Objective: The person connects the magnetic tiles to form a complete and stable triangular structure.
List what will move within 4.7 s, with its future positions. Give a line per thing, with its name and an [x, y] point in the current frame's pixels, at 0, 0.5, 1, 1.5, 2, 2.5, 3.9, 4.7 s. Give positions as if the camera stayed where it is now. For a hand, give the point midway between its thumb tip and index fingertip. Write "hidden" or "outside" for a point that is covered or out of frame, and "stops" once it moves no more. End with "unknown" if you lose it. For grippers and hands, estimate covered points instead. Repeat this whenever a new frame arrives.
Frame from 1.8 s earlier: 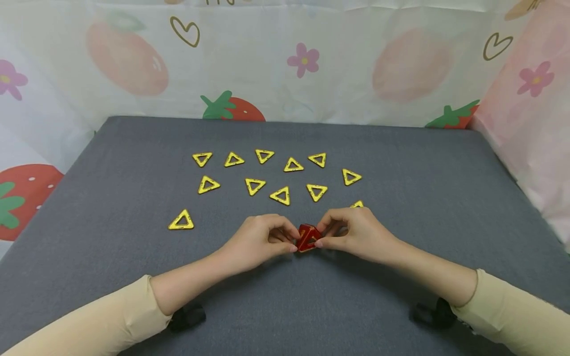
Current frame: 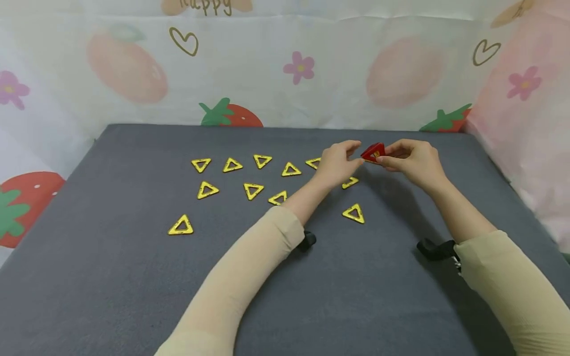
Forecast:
red magnetic tile pyramid: [374, 153] [385, 144] [386, 152] [385, 158] stops
left hand: [353, 153] [370, 151] [376, 158] [377, 164] [378, 167] [378, 167] [316, 149] [237, 175]
right hand: [370, 159] [381, 150] [381, 156] [381, 160] [381, 164] [380, 164] [370, 153] [351, 192]

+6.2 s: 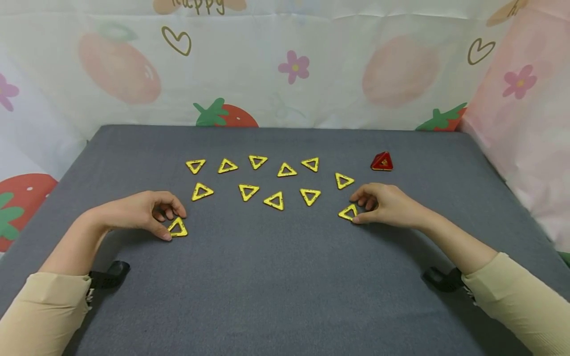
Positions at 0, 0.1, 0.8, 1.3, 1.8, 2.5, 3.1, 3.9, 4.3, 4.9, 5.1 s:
yellow and red triangular tile: [349, 213] [349, 213] [349, 213] [349, 213] [350, 212] [327, 217] [281, 244] [267, 256] stops
right hand: [344, 209] [344, 210] [343, 211] [343, 211] [343, 211] [322, 211] [279, 234] [265, 245] [266, 244] [269, 249] [269, 250]

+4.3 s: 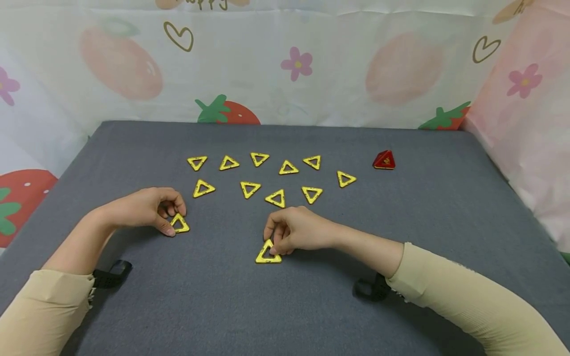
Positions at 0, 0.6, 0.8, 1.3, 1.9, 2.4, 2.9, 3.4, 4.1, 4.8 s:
yellow and red triangular tile: [179, 224] [179, 225] [179, 225] [180, 225] [200, 216] [238, 230] [251, 242] [254, 245] [257, 249] [259, 248]
left hand: [185, 221] [185, 222] [187, 221] [184, 219] [204, 208] [236, 220] [247, 230] [249, 233] [256, 240] [259, 247]

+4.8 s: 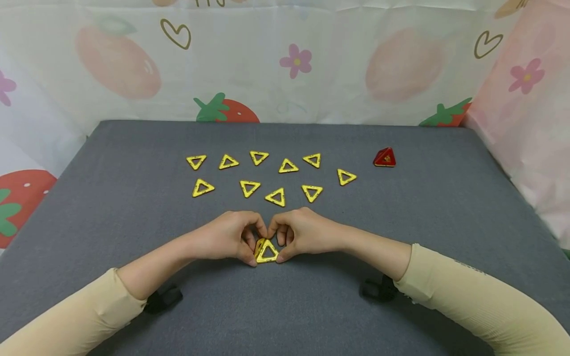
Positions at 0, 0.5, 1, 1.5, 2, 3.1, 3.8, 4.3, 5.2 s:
yellow and red triangular tile: [312, 193] [312, 193] [312, 193] [312, 193] [312, 193] [311, 192] [313, 191] [306, 194] [284, 225]
right hand: [271, 246] [271, 246] [279, 231] [304, 187] [306, 187] [305, 192] [306, 193] [301, 191] [281, 218]

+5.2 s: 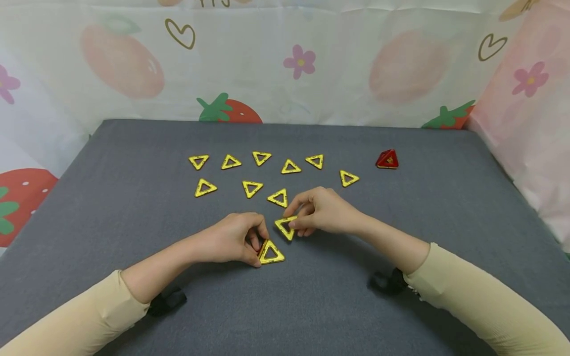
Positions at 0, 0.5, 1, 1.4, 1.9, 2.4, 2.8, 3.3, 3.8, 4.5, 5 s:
yellow and red triangular tile: [287, 226] [284, 237] [282, 242] [281, 242] [278, 243] stops
right hand: [284, 219] [280, 229] [280, 233] [277, 236] [274, 243] [274, 244] [272, 244] [271, 245] [272, 247] [272, 246] [274, 239]

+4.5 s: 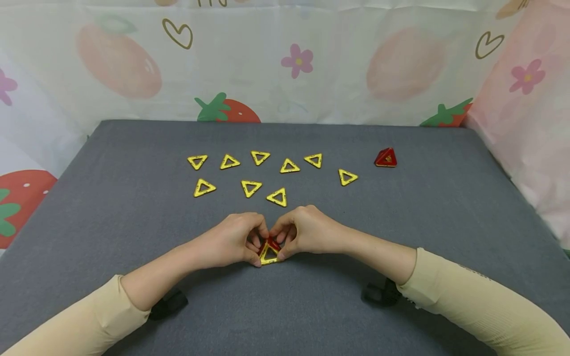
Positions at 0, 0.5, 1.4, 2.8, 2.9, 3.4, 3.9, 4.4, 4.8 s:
yellow and red triangular tile: [347, 177] [347, 177] hidden [346, 176] [346, 176] [346, 176] [343, 177] [328, 179] [309, 192]
right hand: [271, 245] [273, 238] [321, 174] [336, 175] [336, 175] [335, 176] [332, 173] [321, 179] [305, 191]

